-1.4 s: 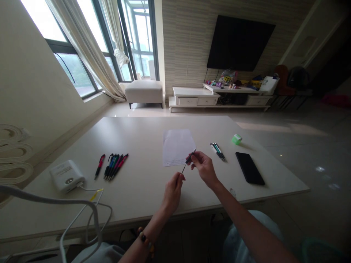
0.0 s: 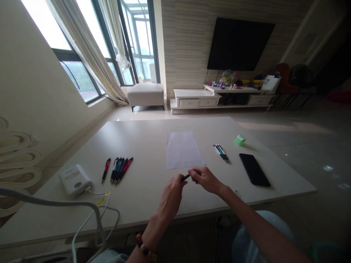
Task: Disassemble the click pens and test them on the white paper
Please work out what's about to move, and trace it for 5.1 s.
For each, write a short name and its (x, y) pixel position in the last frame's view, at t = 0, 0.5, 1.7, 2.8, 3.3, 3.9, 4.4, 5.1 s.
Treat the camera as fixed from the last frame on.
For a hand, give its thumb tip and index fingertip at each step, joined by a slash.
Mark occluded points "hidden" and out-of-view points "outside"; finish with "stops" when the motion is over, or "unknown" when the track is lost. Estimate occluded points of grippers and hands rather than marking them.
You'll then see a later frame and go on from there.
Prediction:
pink click pen: (183, 179) (180, 179) (192, 174) (178, 171) (211, 155) (210, 158) (183, 161) (187, 165)
left hand: (186, 183)/(186, 184) (184, 182)/(184, 182) (191, 179)/(192, 178) (172, 161)/(176, 165) (209, 197)/(213, 200) (182, 180)/(180, 168) (185, 190)/(183, 178) (186, 191)/(184, 179)
right hand: (190, 171)/(198, 182) (187, 170)/(194, 181) (194, 170)/(196, 179) (185, 180)/(179, 169) (219, 142)/(217, 151) (218, 144)/(217, 152) (185, 154)/(184, 159) (182, 165)/(180, 169)

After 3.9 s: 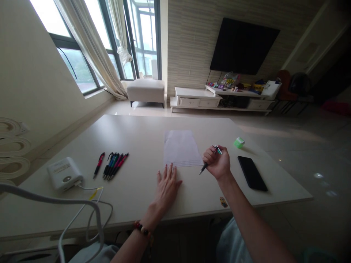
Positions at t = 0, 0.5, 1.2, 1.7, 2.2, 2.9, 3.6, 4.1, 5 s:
pink click pen: (210, 159) (181, 160) (185, 164) (186, 163) (210, 153) (225, 152) (227, 155) stops
pink click pen: (121, 163) (121, 163) (121, 163) (121, 163) (121, 163) (121, 163) (143, 157) (182, 157) (175, 174)
left hand: (179, 180)/(177, 167) (181, 190)/(179, 177) (182, 191)/(180, 179) (182, 191)/(180, 179) (179, 179)/(175, 168) (118, 166)/(117, 166) (142, 163)/(140, 167) (174, 165)/(173, 158) (165, 174)/(172, 176)
right hand: (218, 145)/(216, 153) (183, 153)/(181, 158) (179, 164)/(177, 168) (180, 162)/(178, 166) (208, 152)/(206, 143) (227, 153)/(224, 152) (207, 151)/(204, 151) (181, 165)/(179, 169) (182, 170)/(178, 185)

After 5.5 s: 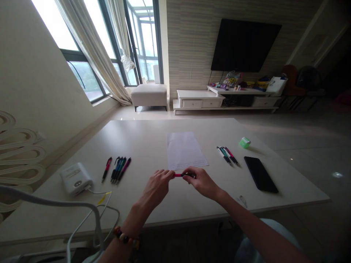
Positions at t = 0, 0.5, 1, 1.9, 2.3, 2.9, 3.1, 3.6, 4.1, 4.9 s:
pink click pen: (178, 175) (177, 175) (180, 176) (188, 180) (188, 182) (187, 186) (188, 186) (185, 188) (183, 188) (186, 190)
black pen grip section: hidden (183, 174) (187, 172) (192, 167) (192, 169) (195, 163) (197, 161) (203, 175) (202, 178) (204, 178)
left hand: (169, 178)/(175, 180) (170, 179)/(175, 182) (170, 184)/(180, 182) (190, 176)/(193, 185) (190, 176)/(195, 177) (190, 177)/(194, 183) (191, 177)/(195, 180) (188, 176)/(190, 183) (187, 176)/(188, 183) (190, 178)/(191, 186)
right hand: (183, 175)/(182, 179) (185, 174)/(184, 173) (189, 171)/(189, 171) (194, 164)/(190, 162) (193, 165)/(188, 159) (198, 158)/(194, 155) (200, 157)/(196, 152) (197, 168)/(200, 169) (200, 171)/(202, 170) (207, 172)/(210, 176)

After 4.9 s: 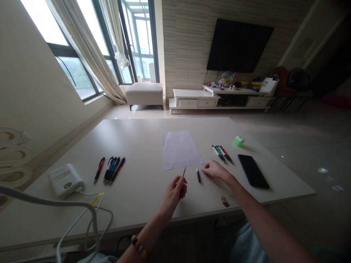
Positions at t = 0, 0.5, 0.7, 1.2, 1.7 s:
pink click pen: (180, 189) (181, 190) (183, 190) (181, 184) (179, 180)
thin ink refill: (184, 172) (184, 173) (184, 176) (208, 182) (204, 183)
left hand: (185, 176)/(186, 184) (185, 177)/(186, 185) (187, 178)/(188, 185) (186, 177)/(185, 179) (184, 177)/(183, 176)
right hand: (202, 171)/(205, 174) (193, 168)/(194, 172) (184, 172)/(184, 176) (202, 173)/(203, 172) (199, 174)/(198, 173)

